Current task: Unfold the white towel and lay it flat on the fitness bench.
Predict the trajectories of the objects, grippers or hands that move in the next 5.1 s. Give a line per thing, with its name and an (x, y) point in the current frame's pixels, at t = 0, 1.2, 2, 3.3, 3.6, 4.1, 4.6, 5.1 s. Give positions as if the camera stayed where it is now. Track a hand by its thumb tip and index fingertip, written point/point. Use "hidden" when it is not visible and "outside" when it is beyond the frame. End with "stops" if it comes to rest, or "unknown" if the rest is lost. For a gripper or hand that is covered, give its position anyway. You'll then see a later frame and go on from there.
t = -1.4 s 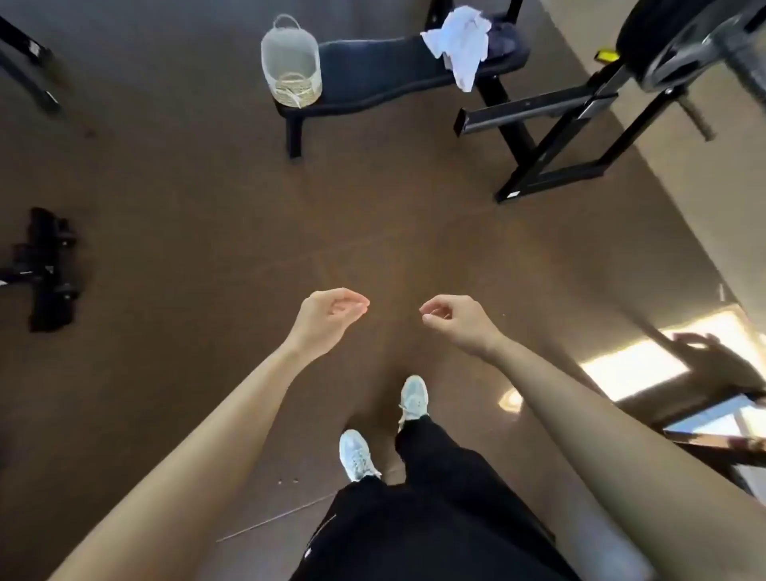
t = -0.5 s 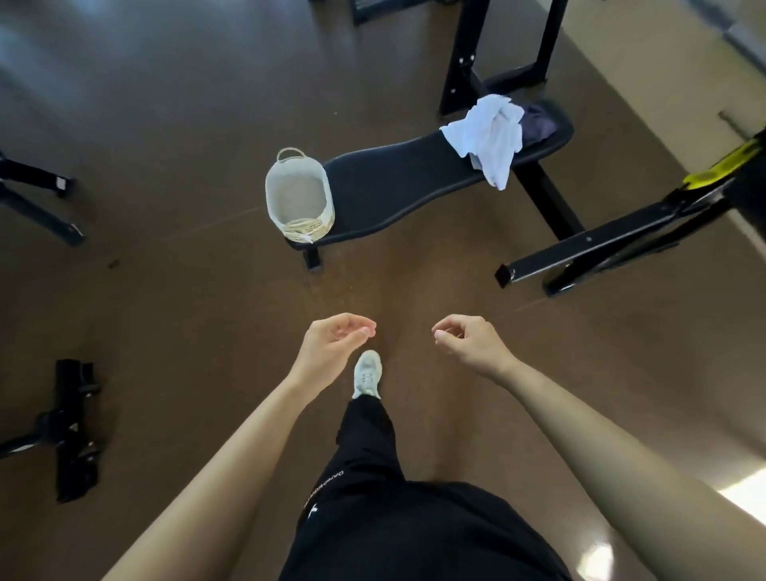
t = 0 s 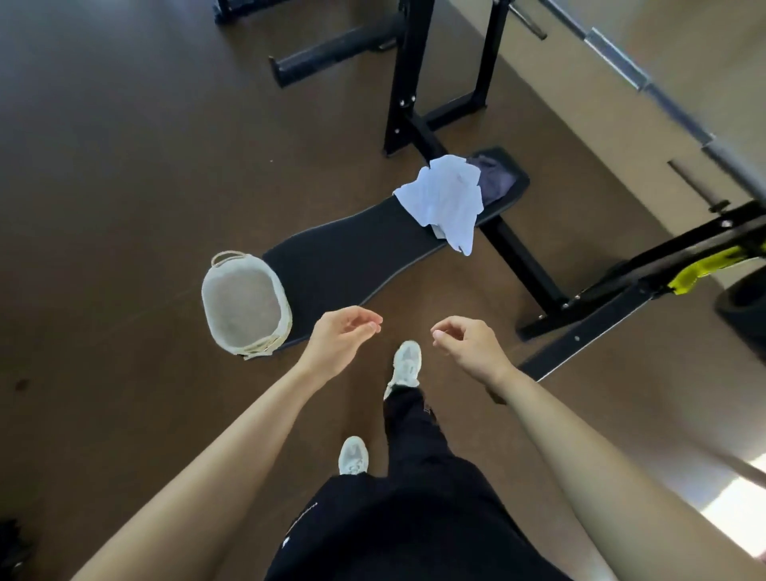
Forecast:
white towel: (445, 200) (438, 189) (431, 173) (343, 159) (323, 190) (336, 177) (317, 136) (311, 154)
left hand: (372, 324)/(381, 324) (433, 175)/(432, 175) (426, 132)/(430, 133) (308, 159)/(311, 151) (332, 167)/(341, 159) (320, 209)/(309, 209) (244, 154)/(243, 155) (233, 158)/(240, 153)
right hand: (437, 337)/(432, 340) (464, 187)/(462, 191) (454, 158)/(433, 146) (360, 117)/(374, 126) (335, 173)/(323, 156) (347, 122)/(363, 128) (374, 80)/(370, 88) (372, 97)/(364, 96)

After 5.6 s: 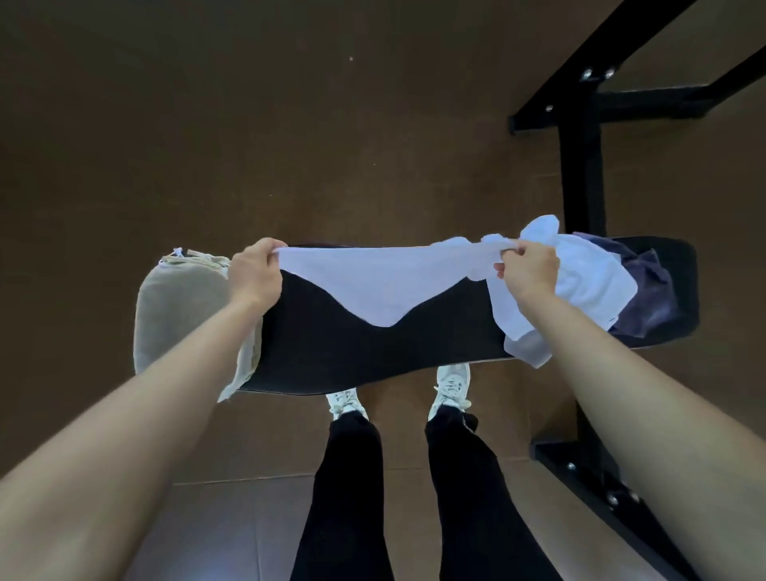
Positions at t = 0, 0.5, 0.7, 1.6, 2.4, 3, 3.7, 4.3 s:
white towel: (385, 278) (381, 233) (377, 222) (374, 325) (374, 315) (385, 307) (400, 312) (412, 310)
left hand: (266, 253)/(282, 247) (256, 232)/(269, 226) (238, 201)/(257, 189) (286, 378)/(288, 376) (310, 265)/(311, 256) (394, 353)/(377, 298) (418, 361)/(400, 309) (421, 359)/(401, 305)
right hand: (516, 254)/(501, 265) (505, 249)/(501, 262) (509, 212)/(488, 220) (476, 382)/(476, 388) (423, 252)/(422, 251) (477, 303)/(483, 276) (494, 309)/(498, 282) (512, 354)/(503, 300)

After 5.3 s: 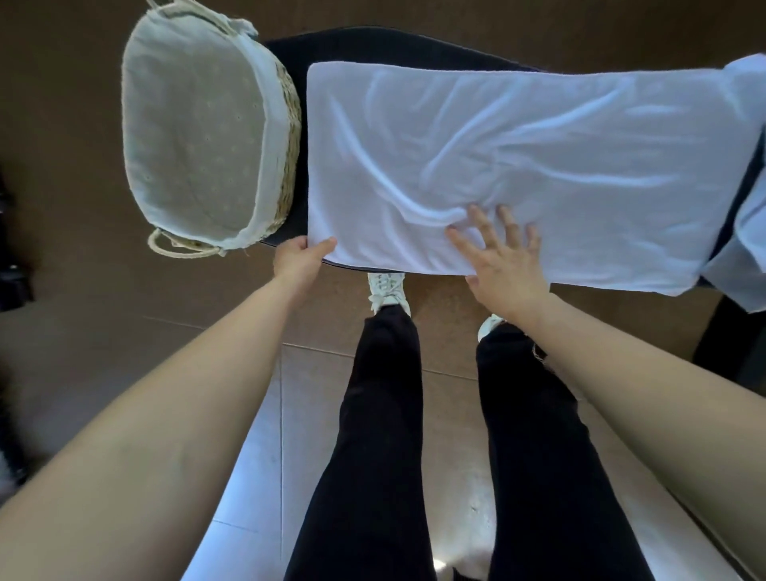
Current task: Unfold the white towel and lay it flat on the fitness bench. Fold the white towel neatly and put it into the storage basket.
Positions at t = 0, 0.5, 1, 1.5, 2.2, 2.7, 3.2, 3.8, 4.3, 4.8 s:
white towel: (515, 174) (502, 171) (502, 171) (502, 171) (490, 164) (510, 164) (487, 166) (436, 167) (426, 169) (439, 152)
left hand: (332, 240)/(327, 251) (368, 234)/(355, 214) (438, 161)/(413, 113) (584, 273)/(602, 234) (670, 196)/(670, 199) (647, 277)/(653, 264) (512, 248)/(513, 274) (344, 236)/(349, 238) (320, 225)/(327, 232) (346, 226)/(321, 221)
right hand: (475, 277)/(456, 226) (521, 234)/(545, 181) (650, 149)/(684, 110) (752, 96)/(753, 86) outside/(765, 72) outside (671, 75)/(657, 42) (407, 18)/(399, 19) (380, 68)/(365, 40) (501, 221)/(529, 205)

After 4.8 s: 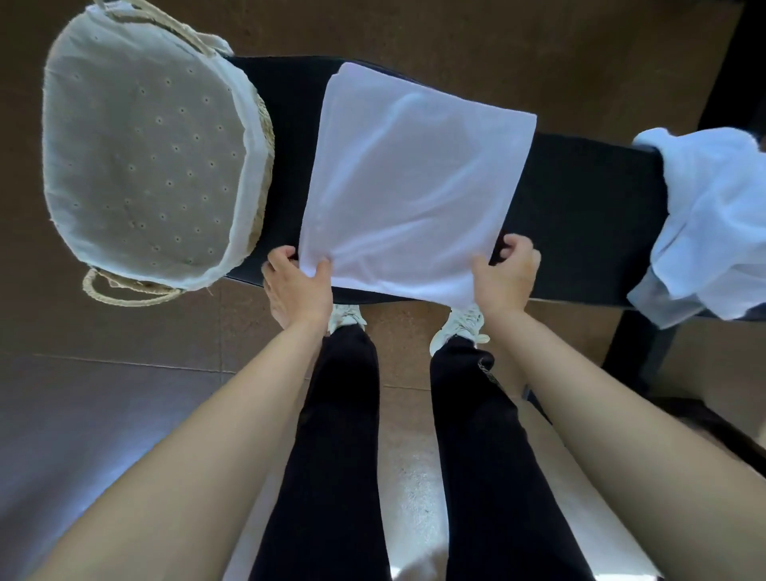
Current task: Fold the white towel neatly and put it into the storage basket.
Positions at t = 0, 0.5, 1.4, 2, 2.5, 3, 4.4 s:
white towel: (413, 186) (408, 189) (424, 223) (418, 214) (424, 213) (424, 211) (379, 224)
left hand: (324, 259)/(293, 253) (325, 265)/(313, 268) (333, 245)/(336, 248) (329, 209)/(327, 196) (393, 212)/(409, 180) (414, 248)/(420, 196) (356, 247)/(349, 225)
right hand: (477, 257)/(500, 242) (471, 287)/(476, 300) (534, 248)/(525, 245) (523, 202)/(521, 179) (480, 220)/(480, 174) (490, 224)/(519, 194) (416, 245)/(418, 209)

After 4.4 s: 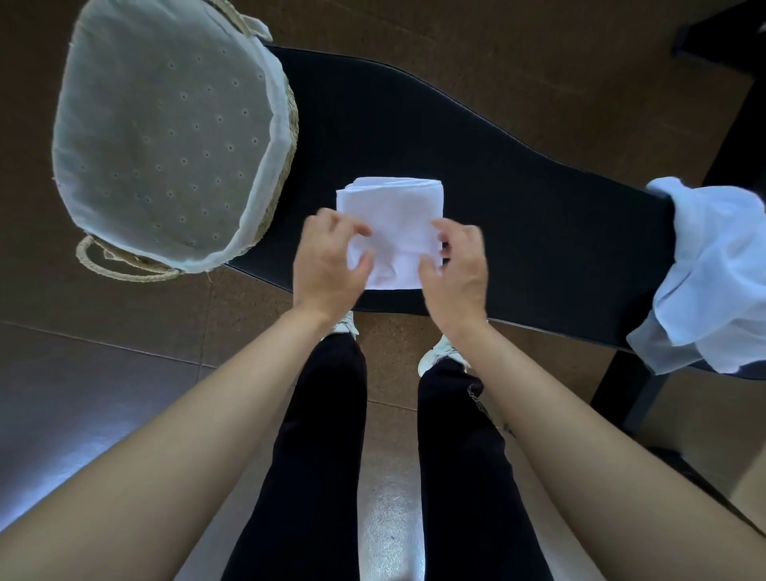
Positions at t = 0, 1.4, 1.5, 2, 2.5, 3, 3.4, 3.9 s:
white towel: (390, 232) (365, 236) (367, 242) (364, 253) (225, 195) (157, 206) (157, 213) (167, 215)
left hand: (366, 251)/(362, 228) (368, 230)/(344, 166) (366, 238)/(361, 161) (362, 254)/(341, 226) (189, 166)/(182, 136) (117, 176)/(89, 166) (90, 181)/(100, 159) (101, 186)/(109, 176)
right hand: (427, 258)/(434, 221) (374, 279)/(364, 243) (372, 281)/(389, 248) (375, 285)/(393, 264) (255, 236)/(266, 189) (179, 228)/(203, 202) (184, 233)/(178, 176) (205, 242)/(172, 189)

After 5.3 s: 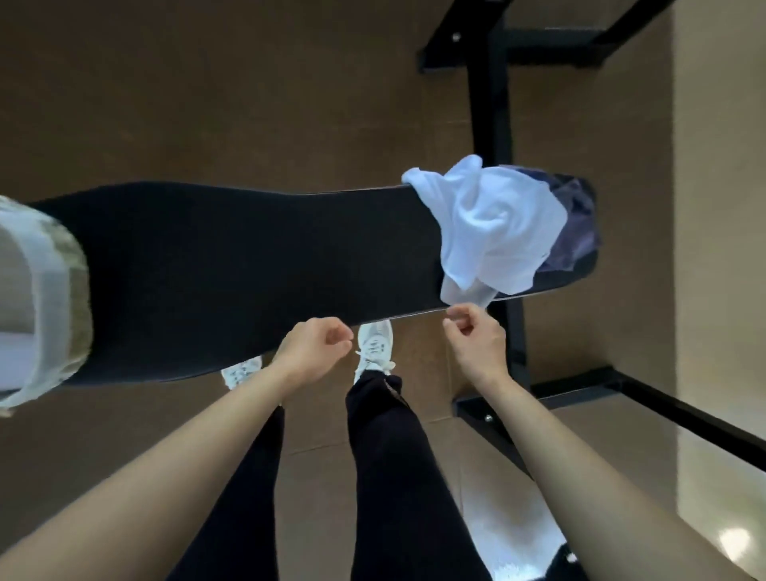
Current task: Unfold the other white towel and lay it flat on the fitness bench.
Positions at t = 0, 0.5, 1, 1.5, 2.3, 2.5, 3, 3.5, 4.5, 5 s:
white towel: (497, 225) (475, 222) (474, 219) (486, 162) (340, 152) (306, 163) (282, 169) (290, 226) (278, 267) (263, 254)
left hand: (348, 340)/(353, 337) (486, 280)/(459, 248) (467, 236)/(467, 223) (500, 108)/(479, 124) (217, 40)/(174, 85) (175, 114)/(154, 118) (107, 173)/(101, 180) (144, 290)/(135, 298) (257, 282)/(237, 236) (321, 274)/(315, 252)
right hand: (447, 320)/(447, 313) (499, 279)/(516, 245) (525, 271)/(534, 266) (600, 154)/(607, 163) (489, 90)/(500, 109) (479, 85)/(487, 96) (442, 170)/(459, 178) (438, 250)/(442, 254) (419, 221)/(432, 220) (418, 240)/(435, 232)

